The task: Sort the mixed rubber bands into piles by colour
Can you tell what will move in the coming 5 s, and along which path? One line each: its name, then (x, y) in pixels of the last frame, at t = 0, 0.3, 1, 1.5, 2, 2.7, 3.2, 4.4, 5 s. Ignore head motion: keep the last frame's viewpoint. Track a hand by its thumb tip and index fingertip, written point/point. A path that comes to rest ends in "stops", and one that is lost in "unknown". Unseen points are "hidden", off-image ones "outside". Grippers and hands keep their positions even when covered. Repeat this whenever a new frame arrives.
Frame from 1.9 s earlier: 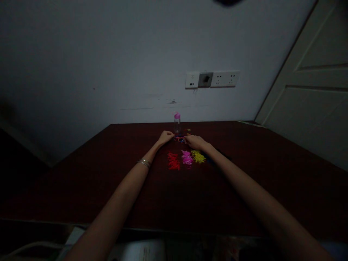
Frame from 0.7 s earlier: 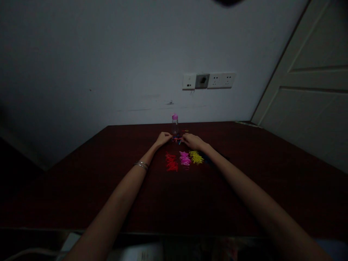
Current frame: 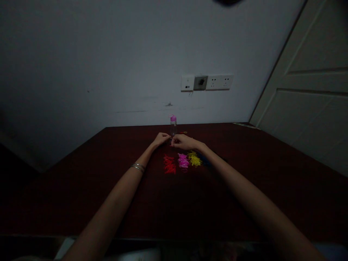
pink rubber band: hidden hidden (172, 141) (168, 141) (180, 154) hidden hidden hidden hidden
pink rubber band: hidden hidden hidden hidden hidden (189, 144) (186, 145) (176, 156) (179, 158)
left hand: (170, 137)/(171, 140) (171, 138)/(171, 140) (171, 143)/(171, 143) (166, 141)/(166, 142) (179, 154)/(180, 154) (176, 140)/(177, 141) (174, 138)/(174, 139) (176, 144)/(178, 145) (176, 142)/(177, 142)
right hand: (174, 146)/(173, 147) (174, 150)/(172, 152) (197, 137)/(196, 139) (200, 139)/(199, 139) (193, 143)/(191, 143) (191, 144)/(190, 145) (190, 145)/(188, 148) (183, 155)/(175, 157) (184, 155)/(179, 160)

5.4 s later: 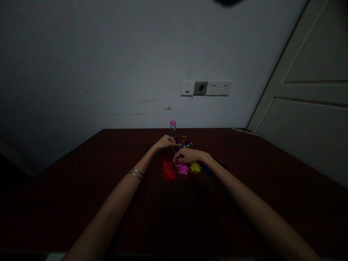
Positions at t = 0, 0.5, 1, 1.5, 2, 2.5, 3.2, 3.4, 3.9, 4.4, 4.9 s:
yellow rubber band: (177, 145) (177, 144) (182, 146) (192, 157) hidden hidden hidden hidden hidden hidden hidden
yellow rubber band: hidden hidden hidden hidden (191, 144) (192, 143) (193, 141) (192, 139) (188, 138) (190, 141) (191, 154)
left hand: (175, 145)/(176, 146) (174, 144)/(176, 145) (181, 147)/(182, 148) (191, 157)/(192, 158) (174, 138)/(175, 142) (171, 137)/(173, 143) (171, 138)/(173, 144) (172, 139)/(173, 144) (189, 143)/(189, 144) (187, 142)/(186, 144) (185, 143)/(185, 145)
right hand: (181, 160)/(174, 164) (185, 147)/(181, 143) (192, 143)/(188, 140) (198, 145)/(196, 145) (193, 145)/(193, 144) (194, 144)/(191, 144) (196, 143)/(194, 141) (195, 141)/(194, 139) (190, 140)/(189, 138) (193, 142)/(191, 140) (196, 155)/(192, 152)

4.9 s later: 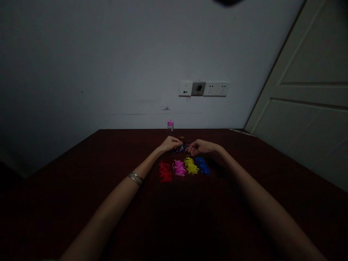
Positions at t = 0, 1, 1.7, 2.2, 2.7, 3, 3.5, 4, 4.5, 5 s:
black rubber band: (183, 144) (216, 162) hidden hidden hidden hidden hidden hidden hidden hidden
black rubber band: hidden hidden hidden hidden (189, 147) (191, 147) (195, 144) (211, 157) hidden hidden
left hand: (183, 144)/(182, 146) (214, 162)/(215, 162) (163, 137)/(165, 140) (163, 137)/(165, 141) (162, 138)/(164, 141) (161, 137)/(164, 140) (161, 137)/(163, 140) (161, 137)/(163, 141) (170, 140)/(170, 143) (185, 153)/(187, 152)
right hand: (194, 155)/(190, 153) (215, 145)/(213, 144) (212, 146)/(210, 145) (191, 150)/(188, 147) (190, 149)/(189, 147) (193, 148)/(190, 147) (197, 145)/(195, 145) (215, 155)/(212, 157) (212, 148)/(208, 148) (210, 147)/(209, 148)

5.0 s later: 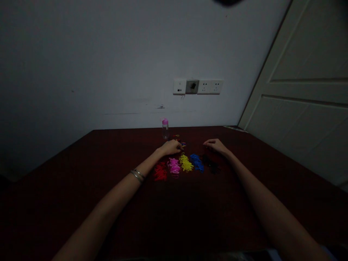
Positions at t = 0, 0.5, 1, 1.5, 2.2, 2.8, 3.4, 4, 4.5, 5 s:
dark rubber band: (181, 150) (182, 148) (186, 138) (207, 153) hidden hidden hidden hidden hidden hidden
left hand: (180, 151)/(182, 150) (181, 148)/(182, 149) (184, 138)/(185, 139) (205, 151)/(207, 152) (171, 134)/(171, 138) (158, 136)/(158, 140) stops
right hand: (205, 145)/(204, 145) (205, 144)/(204, 146) (205, 144)/(204, 145) (207, 145)/(205, 146) (206, 154)/(201, 153) (204, 157)/(201, 157) (201, 151)/(197, 151) (188, 146)/(187, 146) (188, 145)/(187, 145) (189, 145)/(189, 146)

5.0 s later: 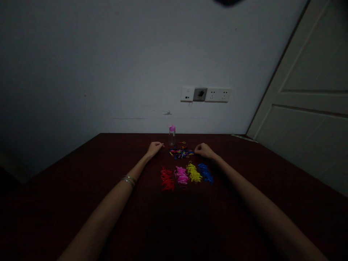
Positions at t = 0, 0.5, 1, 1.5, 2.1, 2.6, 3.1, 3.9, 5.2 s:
pink rubber band: (193, 152) (193, 152) (194, 151) (193, 153) (181, 168) hidden hidden hidden hidden
blue rubber band: hidden hidden hidden hidden hidden (177, 158) (180, 156) (202, 165) hidden
left hand: (164, 144)/(164, 147) (164, 144)/(164, 148) (164, 144)/(164, 148) (163, 143)/(163, 147) (168, 145)/(168, 149) (176, 161)/(176, 160) (178, 157)/(180, 158) (201, 164)/(201, 163) (158, 136)/(163, 144)
right hand: (196, 152)/(196, 153) (196, 153)/(195, 154) (197, 151)/(196, 152) (193, 152)/(194, 154) (186, 167)/(183, 170) (202, 151)/(200, 152) (205, 151)/(204, 151) (205, 149)/(203, 150) (195, 154)/(190, 150)

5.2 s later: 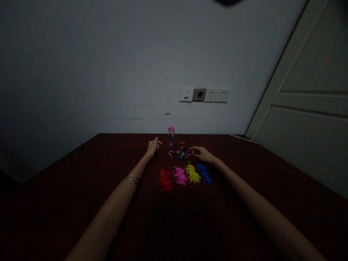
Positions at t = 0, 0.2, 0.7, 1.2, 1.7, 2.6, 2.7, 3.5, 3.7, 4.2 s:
blue rubber band: (189, 151) (189, 151) (196, 152) (198, 161) hidden hidden hidden hidden hidden hidden
yellow rubber band: (170, 154) (170, 154) (170, 154) (170, 154) (170, 154) (178, 155) (185, 160) hidden hidden hidden
left hand: (158, 137)/(162, 144) (158, 137)/(162, 144) (160, 138)/(163, 145) (165, 141)/(165, 146) (167, 154)/(169, 154) (177, 155)/(177, 155) (181, 160)/(183, 160) (175, 151)/(175, 152) (172, 149)/(171, 151) (171, 147)/(170, 150)
right hand: (194, 155)/(189, 150) (195, 155)/(190, 151) (204, 155)/(197, 153) (206, 160)/(198, 161) (204, 156)/(201, 156) (205, 156)/(202, 156) (204, 156)/(201, 156) (192, 156)/(191, 157) stops

